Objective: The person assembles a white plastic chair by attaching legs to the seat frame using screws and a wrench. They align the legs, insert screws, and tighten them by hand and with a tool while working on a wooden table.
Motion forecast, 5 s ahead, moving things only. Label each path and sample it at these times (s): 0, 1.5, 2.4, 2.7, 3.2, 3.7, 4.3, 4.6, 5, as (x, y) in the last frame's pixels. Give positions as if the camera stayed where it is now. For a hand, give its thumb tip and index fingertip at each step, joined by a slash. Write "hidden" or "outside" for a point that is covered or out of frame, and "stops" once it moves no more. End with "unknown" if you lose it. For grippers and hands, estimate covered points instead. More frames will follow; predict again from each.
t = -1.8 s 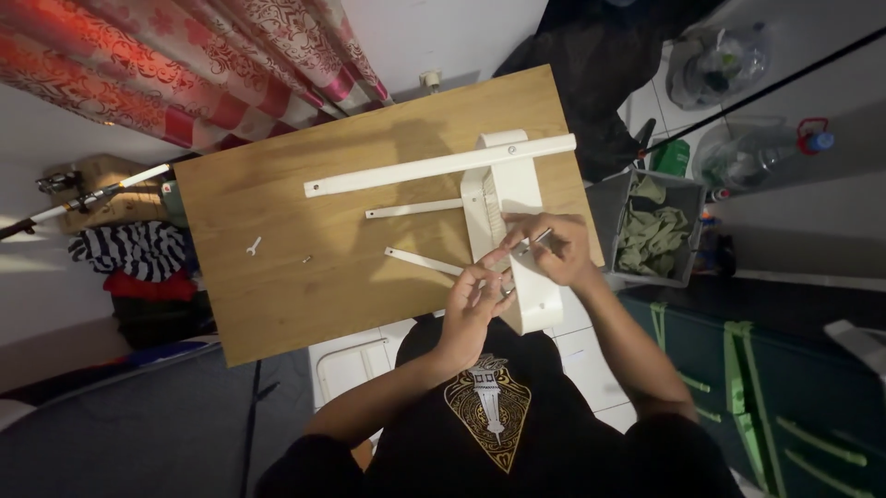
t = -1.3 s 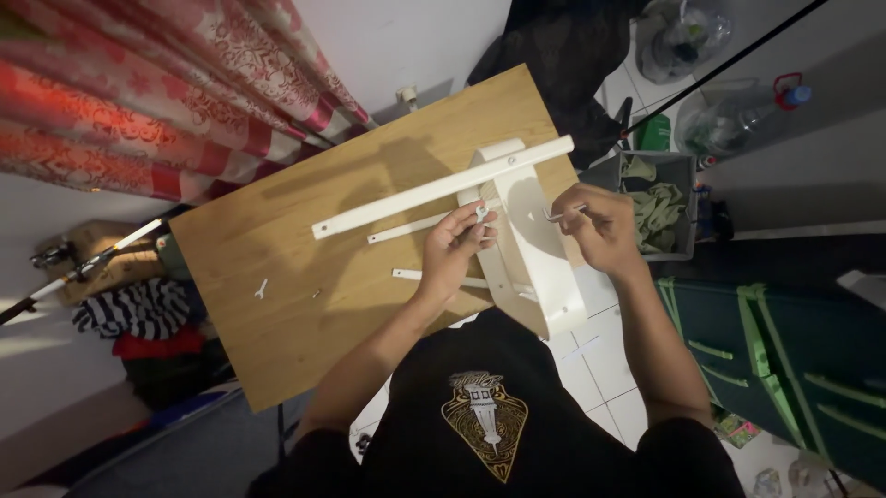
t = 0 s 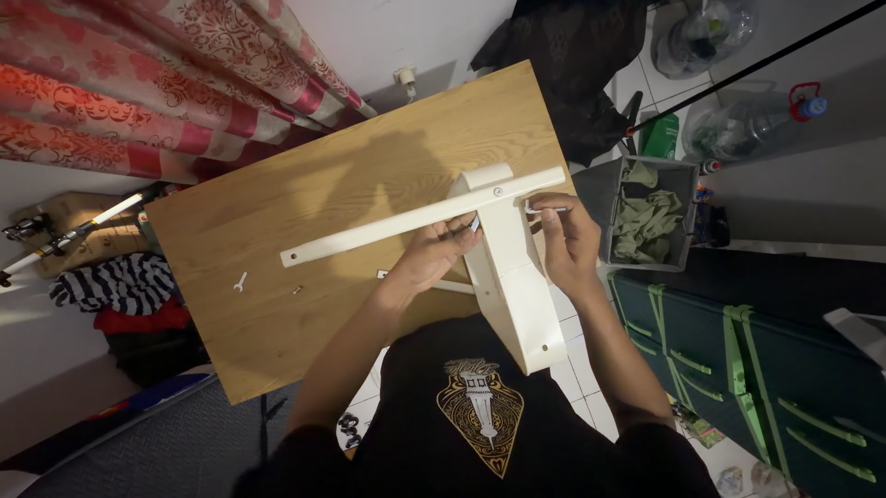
white mesh basket frame: (509, 268) (501, 278) (500, 280) (501, 280) (496, 280) stops
long white leg bar: (424, 216) (417, 226) (413, 228) (413, 227) (407, 227) stops
metal hex key: (543, 209) (536, 212) (515, 177) (512, 170) (507, 169) (515, 171) (516, 182) (515, 187) hidden
silver bolt: (497, 192) (491, 202) (484, 208) (485, 203) (486, 199) (486, 200) (480, 201) stops
left hand: (469, 238)/(471, 200) (479, 209)/(483, 196) (488, 201)/(491, 193) (489, 201)/(490, 194) (488, 197)/(490, 188) (487, 197)/(488, 187) (489, 200)/(492, 194) (488, 200)/(488, 191) (487, 198)/(486, 189)
right hand: (547, 209)/(538, 205) (535, 212)/(530, 208) (505, 195)/(510, 186) (503, 185)/(504, 184) (499, 183)/(507, 177) (499, 183)/(510, 185) (507, 197)/(508, 190) (508, 192)/(548, 182) (507, 189)/(537, 199)

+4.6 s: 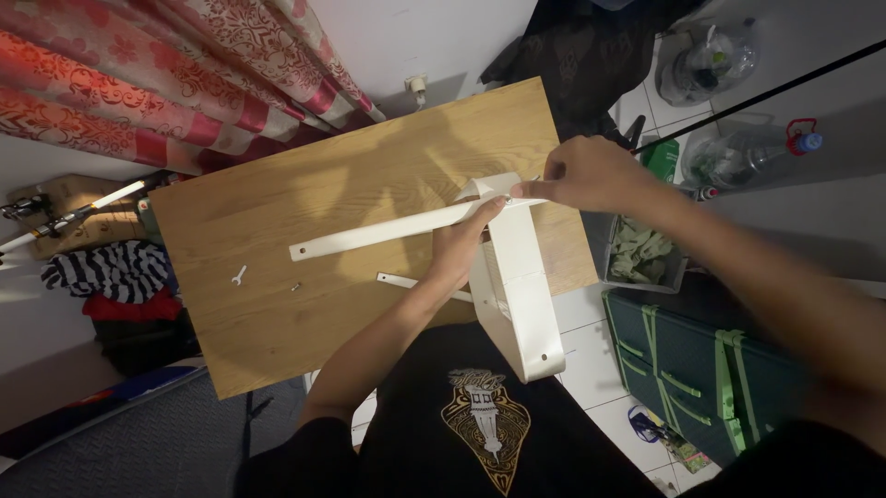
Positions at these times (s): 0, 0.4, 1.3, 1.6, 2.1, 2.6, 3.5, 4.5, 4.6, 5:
metal hex key: (526, 191) hidden hidden hidden hidden hidden hidden (508, 206) (509, 204) (506, 212)
left hand: (500, 202)/(498, 194) (498, 201)/(496, 193) (503, 206)/(504, 200) (505, 205)/(510, 204) (502, 198)/(517, 206) (505, 202)/(516, 204) (478, 199)/(510, 203) (471, 200)/(496, 205) (469, 200)/(496, 201) (469, 197)/(501, 206)
right hand: (520, 196)/(559, 188) (519, 193)/(549, 204) (513, 198)/(541, 210) (517, 201)/(543, 199) (514, 199)/(541, 199) (525, 211)/(522, 200) (531, 230)/(510, 216) (485, 215)/(513, 195) (485, 213)/(517, 196) (495, 209)/(510, 203)

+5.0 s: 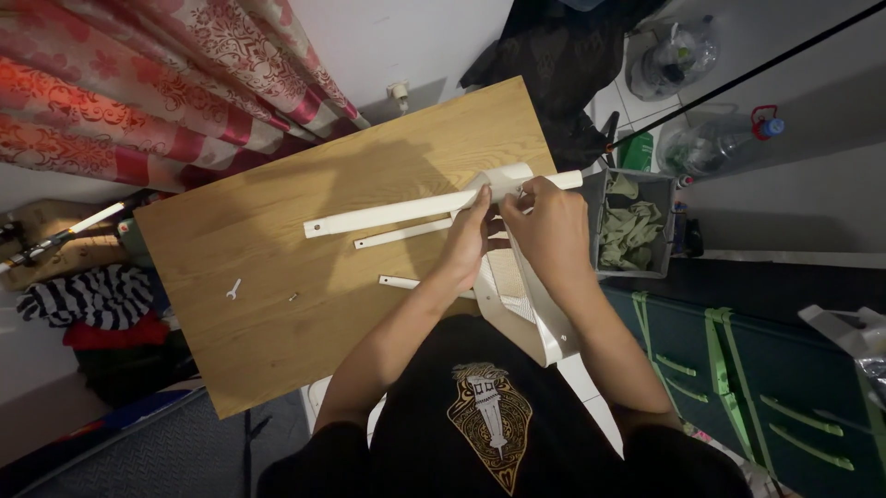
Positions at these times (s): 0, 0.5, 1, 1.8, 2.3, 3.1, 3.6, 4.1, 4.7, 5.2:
long white leg bar: (443, 205) (443, 203) (442, 206) (445, 215) (436, 220) (441, 210) (441, 212) (436, 213) (436, 207) (442, 173)
metal hex key: (522, 198) hidden hidden hidden (496, 212) (496, 208) (497, 206) (522, 193) (507, 179) (515, 211)
left hand: (484, 185)/(514, 194) (491, 189)/(506, 198) (498, 189)/(504, 193) (493, 193)/(511, 196) (502, 219)/(505, 202) (503, 218)/(507, 206) (495, 223)/(501, 209) (494, 222)/(498, 205) (495, 215)/(501, 207) (479, 193)/(499, 201)
right hand: (511, 195)/(525, 189) (552, 197)/(526, 184) (527, 189)/(566, 193) (536, 208)/(512, 192) (503, 205)/(524, 204) (518, 193)/(521, 179) (516, 213)/(498, 200) (524, 204)/(519, 189) (513, 193)/(507, 160) (525, 207)/(503, 200)

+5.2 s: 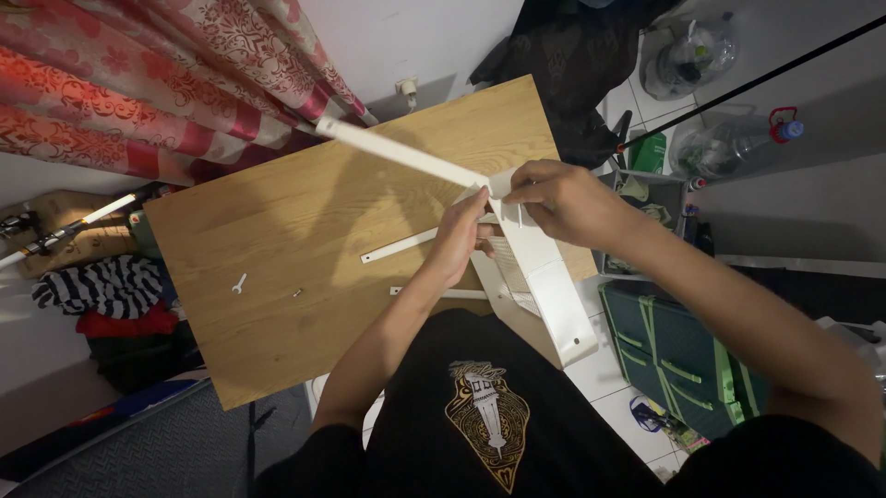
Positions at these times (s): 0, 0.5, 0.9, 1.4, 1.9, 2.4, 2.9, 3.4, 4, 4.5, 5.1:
white mesh basket frame: (533, 273) (533, 270) (538, 268) (543, 270) (541, 268) (540, 268) (522, 264) (514, 262) (520, 257) (559, 255) (561, 252)
long white leg bar: (446, 170) (466, 154) (469, 141) (475, 141) (474, 137) (473, 139) (489, 133) (478, 129) (474, 135) (491, 133) (470, 138)
metal hex key: (519, 210) hidden hidden hidden hidden hidden hidden hidden hidden (563, 178) hidden
small flat wrench: hidden hidden hidden hidden (504, 228) (498, 225) (386, 243) (404, 223) stops
silver bolt: hidden hidden hidden hidden (516, 180) hidden hidden hidden hidden (541, 180) (537, 185)
left hand: (483, 191)/(504, 200) (474, 197)/(499, 193) (495, 183)/(507, 191) (500, 189)/(513, 191) (501, 220)/(510, 198) (495, 214)/(501, 199) (385, 233)/(385, 233) (399, 213)/(398, 211) (447, 202)/(447, 197) (536, 176)/(510, 147) (531, 181)/(503, 157)
right hand: (530, 207)/(507, 199) (518, 201)/(513, 188) (527, 194)/(524, 182) (538, 198)/(523, 183) (541, 199)/(523, 181) (537, 200)/(521, 184) (554, 195)/(537, 180) (544, 194)/(527, 179) (537, 193)/(524, 174) (570, 176)/(580, 167) (513, 202)/(515, 200)

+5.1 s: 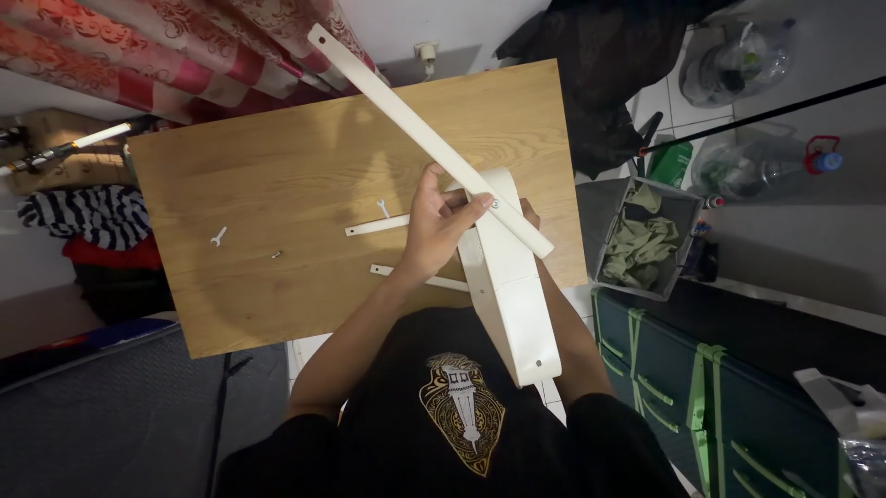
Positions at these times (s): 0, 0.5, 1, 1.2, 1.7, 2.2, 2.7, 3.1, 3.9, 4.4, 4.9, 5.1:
white mesh basket frame: (507, 278) (501, 283) (500, 280) (499, 280) (499, 280) (499, 278) (498, 279) (498, 279) (498, 280) (474, 264) stops
long white leg bar: (431, 142) (422, 147) (416, 145) (414, 144) (416, 142) (414, 144) (410, 142) (410, 145) (411, 144) (366, 130) (257, 231) (257, 243)
silver bolt: (494, 203) (491, 205) (483, 199) (481, 200) (484, 199) (482, 200) (480, 201) (481, 201) (481, 198) (474, 209) hidden hidden
left hand: (487, 199)/(465, 167) (482, 199)/(461, 169) (475, 216)/(472, 187) (480, 201)/(494, 193) (479, 202)/(495, 194) (477, 205)/(496, 198) (483, 207)/(496, 194) (481, 194)/(495, 193) (436, 192)/(445, 187) (435, 208)/(450, 210) (331, 284)/(340, 286) (312, 264)/(317, 268)
right hand: (491, 204)/(494, 202) (499, 224)/(499, 203) (486, 208)/(488, 192) (486, 208)/(488, 193) (491, 205)/(493, 192) (487, 207)/(491, 194) (487, 209)/(487, 194) (484, 210)/(486, 195) (483, 214)/(485, 195) (477, 217)/(482, 197) (367, 302)/(375, 289) (324, 282)/(336, 279)

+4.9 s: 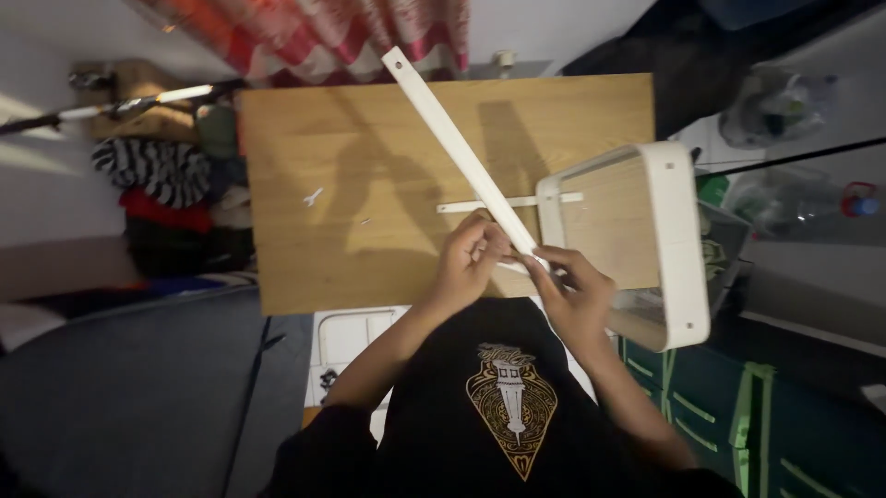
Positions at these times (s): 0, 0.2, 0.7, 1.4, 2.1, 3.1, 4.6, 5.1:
long white leg bar: (473, 170) (403, 197) (380, 207) (381, 213) (370, 215) stops
silver bolt: hidden hidden hidden hidden (421, 218) (467, 251) (454, 234) (451, 228)
left hand: (504, 238)/(506, 243) (439, 227)/(439, 233) (406, 224)/(406, 234) (403, 223)/(407, 238) (399, 219)/(396, 211) (462, 256)/(457, 250) (433, 240)/(437, 236) (428, 232)/(434, 232)
right hand: (531, 261)/(540, 251) (450, 245)/(461, 244) (404, 242)/(412, 241) (403, 245)/(407, 239) (431, 223)/(425, 215) (491, 251)/(485, 251) (468, 241)/(464, 225) (458, 230)/(471, 229)

